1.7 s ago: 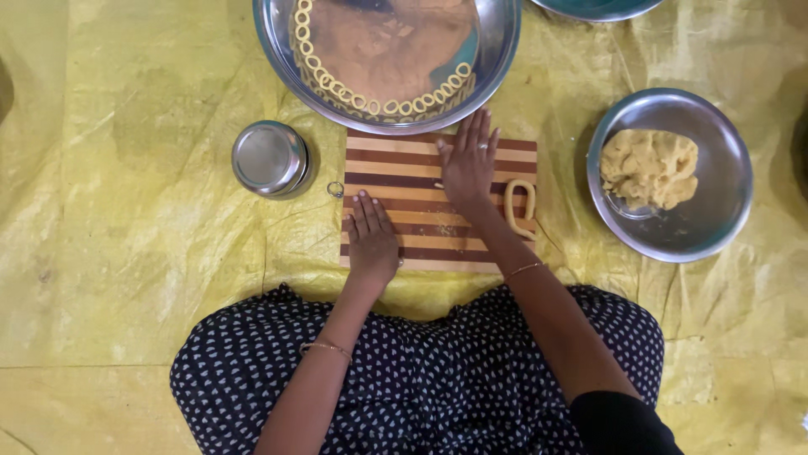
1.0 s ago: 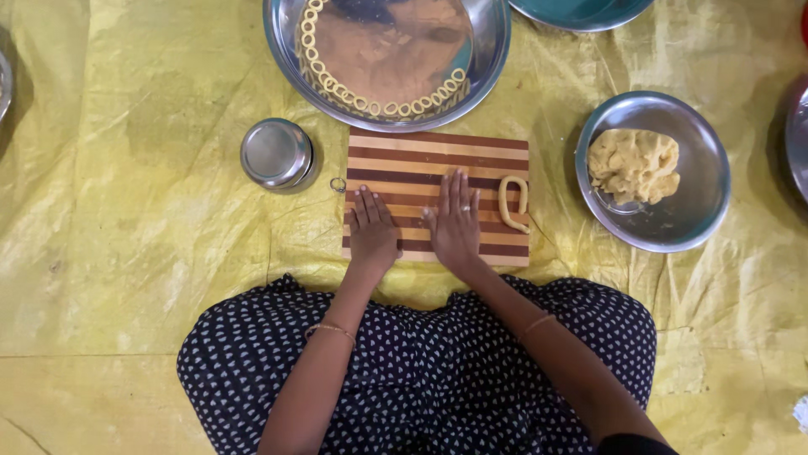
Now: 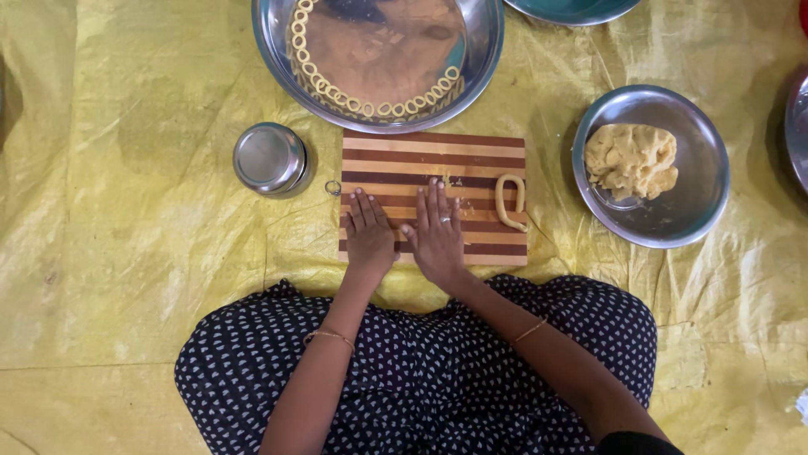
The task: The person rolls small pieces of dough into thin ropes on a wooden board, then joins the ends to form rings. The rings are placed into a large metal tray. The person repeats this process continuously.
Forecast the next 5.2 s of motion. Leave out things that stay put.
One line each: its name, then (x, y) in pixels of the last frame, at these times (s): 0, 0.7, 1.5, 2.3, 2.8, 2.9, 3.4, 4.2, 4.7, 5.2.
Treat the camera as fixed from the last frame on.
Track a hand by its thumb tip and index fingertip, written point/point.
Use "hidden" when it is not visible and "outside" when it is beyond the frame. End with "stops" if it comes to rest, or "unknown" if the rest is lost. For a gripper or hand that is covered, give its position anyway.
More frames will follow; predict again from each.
thin dough rope: (432, 196) (428, 205) (438, 200) (413, 232) (432, 206) (428, 216) (426, 219) (422, 222) (452, 221) (460, 224)
left hand: (395, 247)/(369, 197) (394, 244)/(369, 198) (398, 246)/(369, 196) (398, 246)/(372, 196) (398, 243)/(372, 194) (399, 243)/(372, 194) (400, 244)/(373, 195) (398, 246)/(373, 195) (372, 187)/(367, 177) (368, 186)/(367, 179)
right hand: (403, 224)/(423, 187) (425, 149)/(456, 119) (428, 129)/(460, 98) (412, 203)/(432, 169) (428, 151)/(454, 118) (425, 171)/(449, 136) (424, 171)/(448, 135) (422, 175)/(447, 140) (374, 160)/(396, 128) (371, 160)/(389, 126)

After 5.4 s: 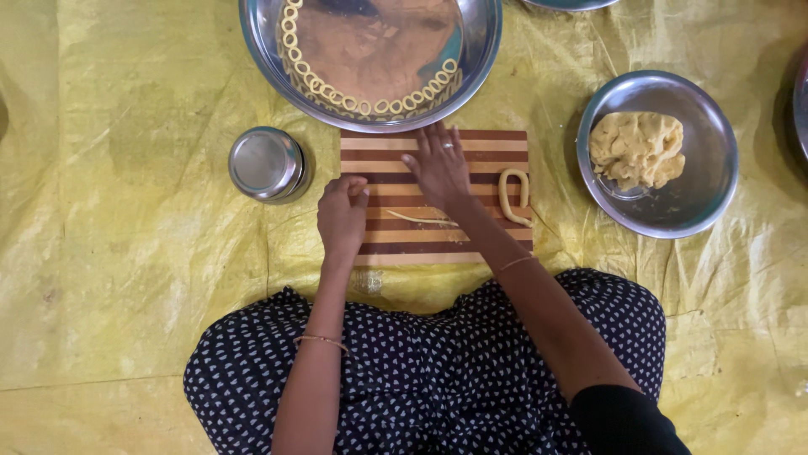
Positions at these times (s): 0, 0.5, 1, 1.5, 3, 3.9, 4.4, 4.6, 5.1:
thin dough rope: (432, 221) (443, 224) (456, 227) (461, 225) (442, 237) (428, 229) (434, 232) (437, 233) (443, 244)
left hand: (363, 191)/(362, 184) (365, 195)/(363, 186) (367, 193)/(366, 186) (367, 193)/(366, 186) (416, 230)/(423, 230) (415, 215)/(419, 209) (424, 224)/(424, 214) stops
right hand: (401, 153)/(419, 121) (398, 216)/(414, 177) (380, 177)/(399, 139) (382, 167)/(399, 129) (451, 221)/(450, 214) (430, 229)/(429, 217) (430, 223)/(433, 207) (432, 223)/(436, 206) (438, 220)/(440, 206)

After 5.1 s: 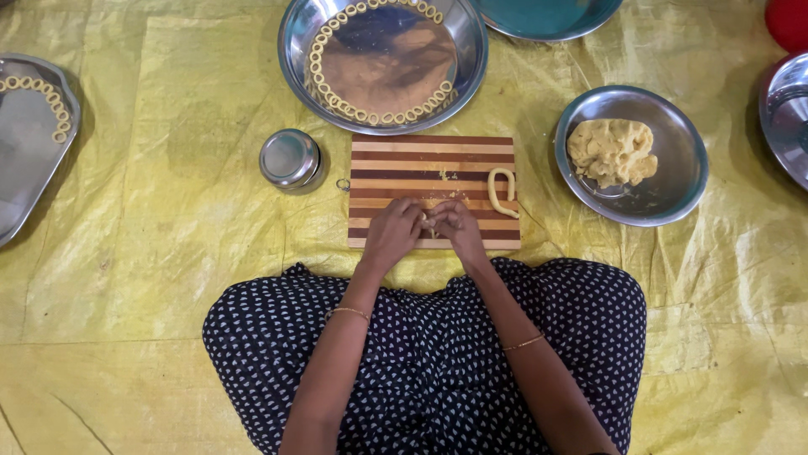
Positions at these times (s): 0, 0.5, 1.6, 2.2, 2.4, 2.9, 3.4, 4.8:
small dough ring: (424, 219) (411, 209) (410, 211) (411, 208) (417, 215) (418, 216) (440, 134) (448, 83)
left hand: (419, 219)/(418, 213) (407, 206)/(410, 210) (410, 206)/(414, 208) (412, 209)/(414, 211) (420, 218)/(419, 216) (409, 217)/(414, 220) (390, 201)/(394, 192) (405, 208)/(410, 200)
right hand: (432, 221)/(434, 210) (438, 210)/(440, 195) (449, 212)/(452, 202) (447, 211)/(444, 202) (427, 228)/(420, 219) (427, 227)/(418, 210) (448, 147)/(443, 137) (437, 231)/(439, 226)

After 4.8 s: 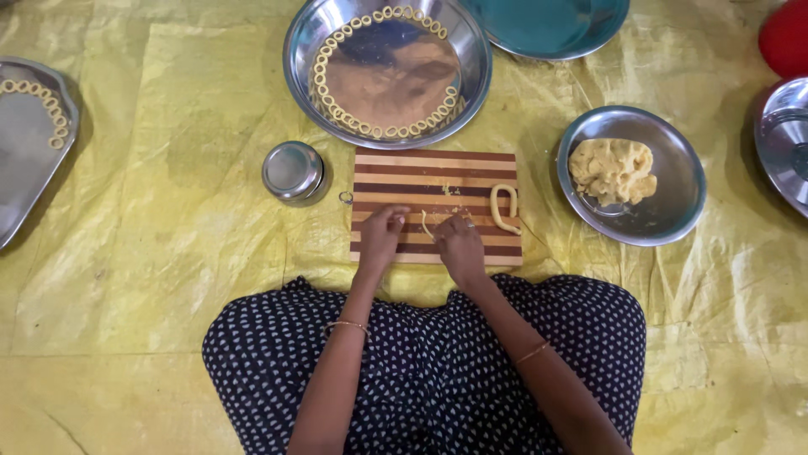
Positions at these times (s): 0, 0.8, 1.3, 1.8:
thin dough rope: (428, 231) (442, 233) (447, 230) (433, 232)
left hand: (405, 215)/(411, 206) (423, 243)/(429, 240) (425, 231)/(428, 229) (426, 226)/(426, 221)
right hand: (437, 238)/(438, 233) (452, 227)/(447, 227) (453, 228)/(450, 220) (434, 234)/(432, 230)

